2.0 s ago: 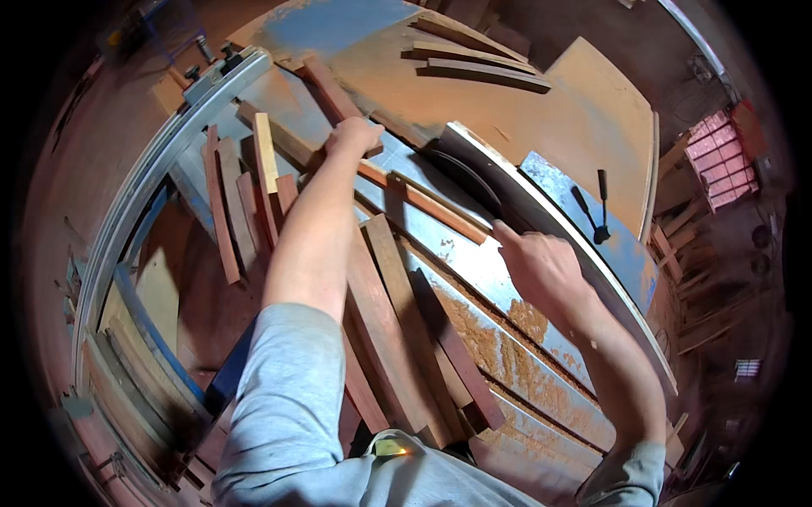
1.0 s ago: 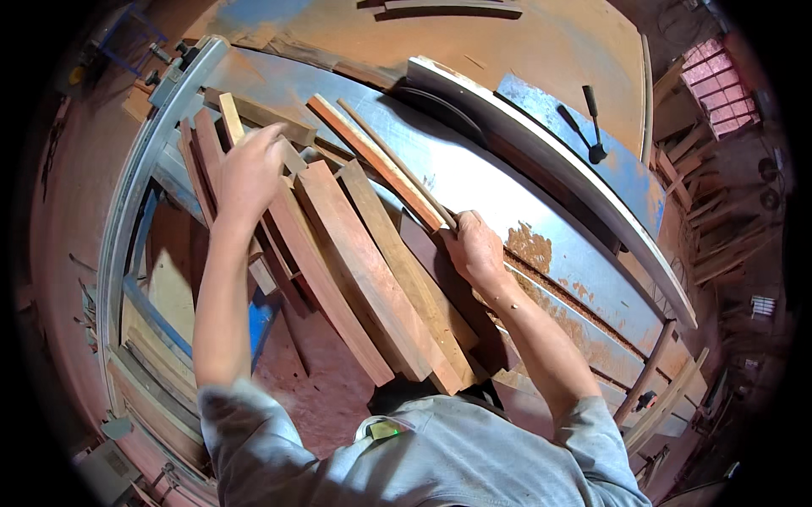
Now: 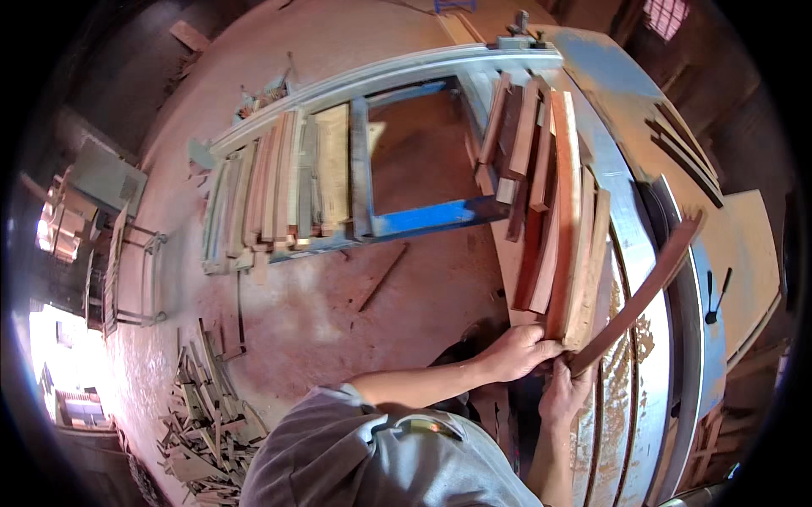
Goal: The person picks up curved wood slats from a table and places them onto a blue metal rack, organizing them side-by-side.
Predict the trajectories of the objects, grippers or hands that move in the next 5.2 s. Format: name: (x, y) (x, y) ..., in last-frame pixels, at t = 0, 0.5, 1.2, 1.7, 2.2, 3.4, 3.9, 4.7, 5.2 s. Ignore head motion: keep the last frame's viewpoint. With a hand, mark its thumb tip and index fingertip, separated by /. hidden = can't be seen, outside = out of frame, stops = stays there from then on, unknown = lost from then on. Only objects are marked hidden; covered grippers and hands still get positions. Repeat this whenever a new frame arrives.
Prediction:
thin brown wooden push stick: (641, 298) (514, 254) (446, 202) (441, 226) (450, 254) (389, 250) (390, 255) (389, 264) (398, 272)
thin orange wood strip: (567, 209) (273, 126) hidden hidden hidden hidden hidden hidden hidden
pale tan wood slat: hidden hidden (250, 201) (238, 220) (206, 223) (198, 200) stops
brown slat with a yellowish edge: hidden hidden (259, 189) (259, 189) (259, 189) (259, 189) (259, 189) (262, 194) (229, 197)
left hand: (560, 346)/(555, 350) (288, 176)/(295, 182) (248, 174)/(241, 169) (237, 229)/(241, 229) (210, 239)/(211, 234) (237, 219)/(233, 208) (237, 212)/(241, 209) (263, 205)/(265, 208) (223, 214)/(237, 210)
right hand: (562, 360)/(566, 352) (474, 338)/(473, 341) (420, 277)/(421, 277) (425, 304)/(424, 306) (430, 331)/(428, 332) (369, 322)/(366, 324) (368, 327)/(365, 328) (369, 333)/(365, 338) (372, 340)/(372, 342)

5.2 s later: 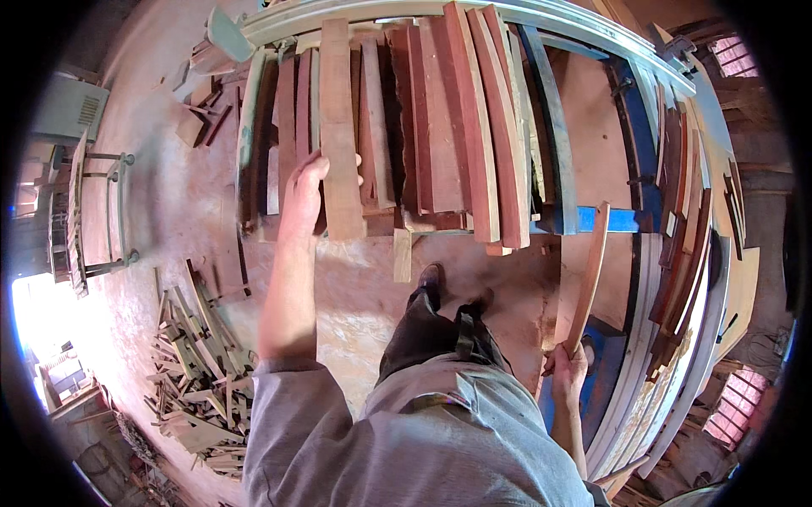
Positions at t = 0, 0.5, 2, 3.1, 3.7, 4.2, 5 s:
thin brown wooden push stick: (590, 279) (610, 287) (647, 448) (670, 415) (679, 399) (687, 385) (701, 364)
brown slat with a yellowish edge: (340, 127) (418, 155) (678, 379) (698, 357) (701, 336) (707, 326) (715, 306)
left hand: (325, 160)/(347, 151) (381, 164)/(435, 150) (681, 376)/(680, 373) (687, 352)/(683, 347) (689, 331)/(685, 323) (696, 317)/(690, 318) (698, 313)/(693, 308)
right hand: (558, 347)/(558, 349) (576, 354)/(575, 357) (616, 461)/(615, 459) (657, 442)/(662, 437) (668, 429)/(672, 424) (675, 416)/(679, 410) (690, 392)/(691, 388)

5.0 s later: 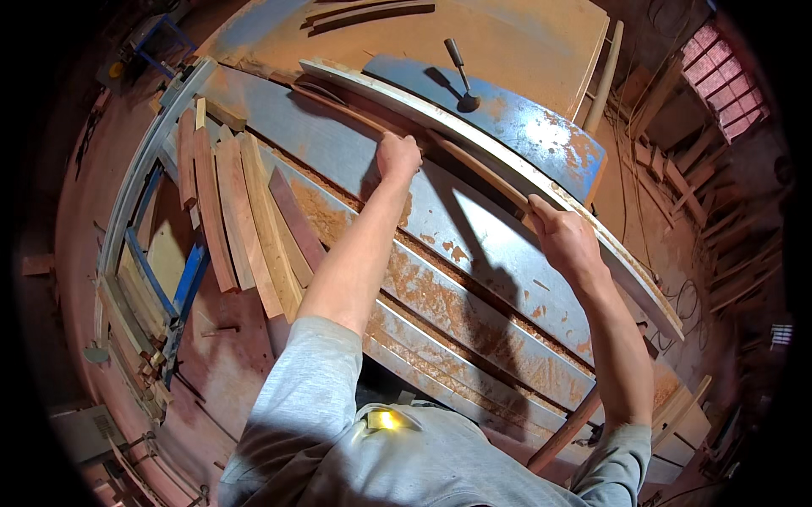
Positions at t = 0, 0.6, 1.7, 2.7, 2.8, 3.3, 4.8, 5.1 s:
thin brown wooden push stick: (480, 169) (443, 144) (420, 127) (335, 73) (329, 71) (277, 62) (224, 197) (197, 239)
brown slat with a yellowish edge: (362, 118) (334, 107) (329, 100) (264, 70) (259, 70) (252, 73) (231, 97) (231, 97)
thin yellowish wood strip: hidden hidden hidden (257, 59) (243, 50) (159, 111) (121, 290) (97, 301)
left hand: (409, 138)/(402, 144) (369, 172)/(364, 188) (270, 89)/(274, 78) (203, 84)/(204, 81) (196, 87)/(196, 85) (164, 145)/(164, 150) (151, 314)/(150, 307) (121, 321)/(119, 313)
right hand: (533, 214)/(534, 205) (491, 177)/(500, 179) (469, 157)/(472, 147) (373, 71)/(386, 73) (365, 66)/(378, 68) (301, 59)/(307, 60) (256, 249)/(261, 245) (225, 289)/(229, 282)

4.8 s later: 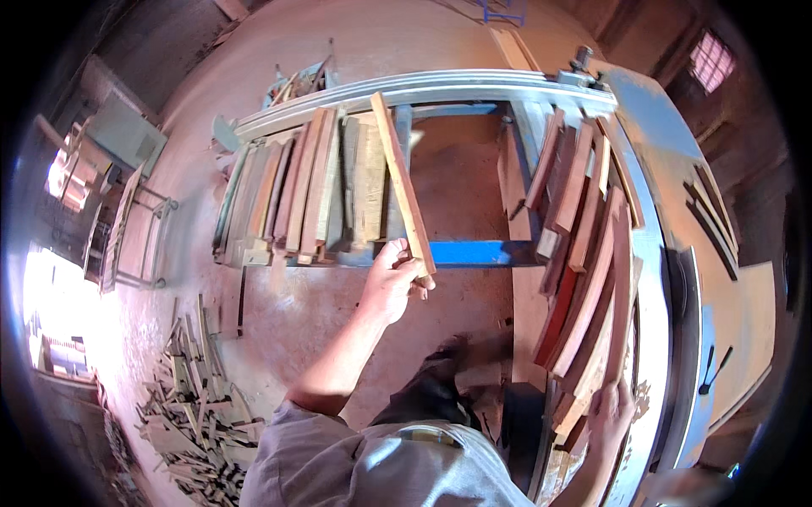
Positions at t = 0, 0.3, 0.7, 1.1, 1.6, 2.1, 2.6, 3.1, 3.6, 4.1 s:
thin brown wooden push stick: (619, 304) (551, 279) (494, 244) (478, 238) (441, 226) (439, 241) (466, 266) (552, 378) (603, 500) outside
thin yellowish wood strip: (402, 184) (334, 135) hidden hidden hidden hidden hidden hidden hidden hidden
wide reddish wood slat: hidden hidden (299, 192) (299, 192) (300, 181) (300, 174) (275, 175) (388, 254) (588, 408) (618, 435)
left hand: (420, 259)/(418, 246) (346, 195)/(347, 181) (269, 104)/(269, 108) (276, 207)/(272, 204) (303, 220)/(293, 226) (300, 213)/(289, 215) (255, 214)/(276, 208) (355, 291)/(404, 287) (545, 420)/(557, 443) (588, 471)/(602, 441)
right hand: (613, 381)/(606, 371) (552, 364)/(549, 353) (496, 323)/(492, 315) (487, 311)/(484, 304) (464, 290)/(459, 292) (457, 305)/(453, 312) (475, 336)/(473, 333) (531, 455)/(530, 444) outside outside

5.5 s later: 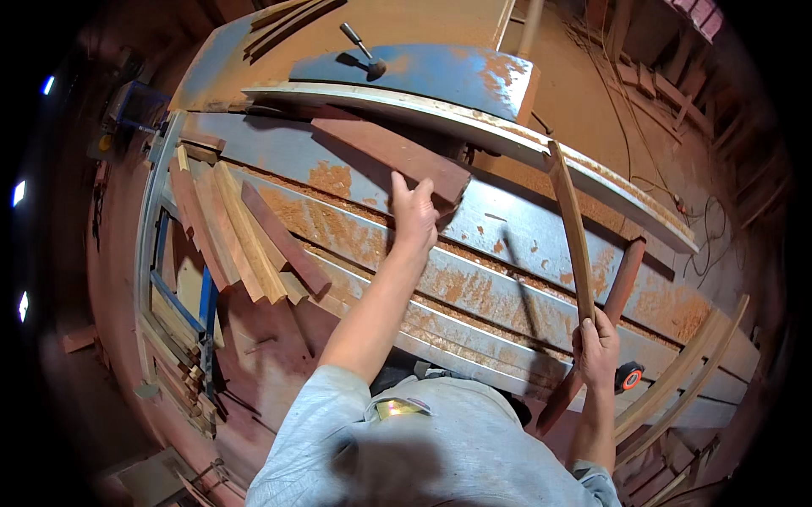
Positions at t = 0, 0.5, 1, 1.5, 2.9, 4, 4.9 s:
thin brown wooden push stick: (574, 228) (529, 195) (524, 176) (497, 156) (444, 136) (379, 119) (336, 112)
wide reddish wood slat: (393, 152) (385, 137) (383, 136) (363, 130) (332, 124) (303, 116) (273, 116)
left hand: (428, 178)/(408, 159) (426, 146)/(418, 157) (425, 145)/(398, 149) (400, 137)/(376, 144) (359, 126)/(350, 135) (345, 125)/(346, 135) (383, 190)/(376, 173)
right hand: (585, 318)/(577, 311) (586, 258)/(589, 237) (587, 225)/(583, 205) (560, 197)/(557, 182) (509, 168)/(505, 152) (434, 136)/(442, 133) (382, 123)/(394, 122)

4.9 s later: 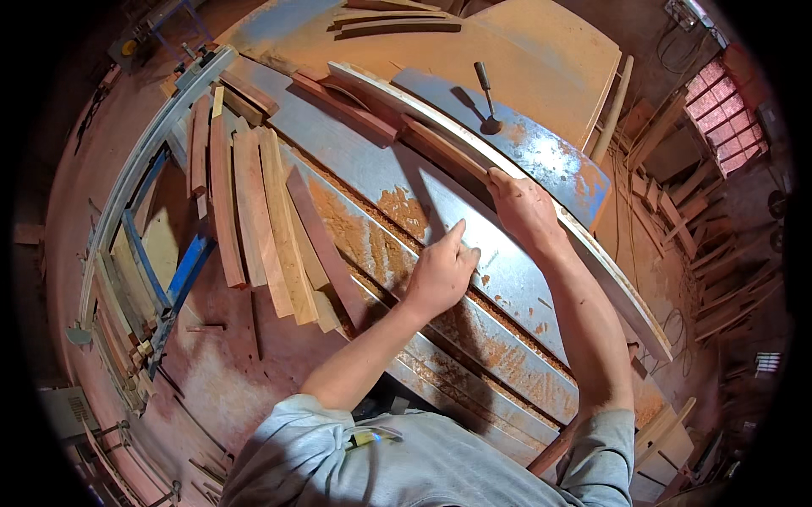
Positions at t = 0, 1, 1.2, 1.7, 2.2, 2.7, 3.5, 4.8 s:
thin brown wooden push stick: (447, 148) (347, 78) (316, 79) (311, 97) (331, 156) (312, 145) (350, 187) (184, 262)
wide reddish wood slat: (345, 108) (296, 71) (279, 71) (285, 69) (292, 70) (247, 76) (215, 147) (215, 147)
thin red-orange wood strip: hidden (314, 95) (291, 98) (291, 98) (297, 126) (301, 126) (319, 188) (122, 280)
left hand: (475, 252)/(461, 227) (209, 202)/(211, 174) (211, 126)/(209, 115) (281, 75)/(276, 86) (302, 65)/(300, 74) (240, 68)/(241, 71) (196, 159)/(188, 151) (132, 323)/(136, 315)
right hand: (492, 184)/(498, 187) (391, 85)/(392, 86) (362, 81)/(364, 84) (349, 110)/(357, 111) (346, 210)/(360, 199) (335, 197)/(349, 179) (368, 251)/(373, 265) (204, 327)/(207, 325)

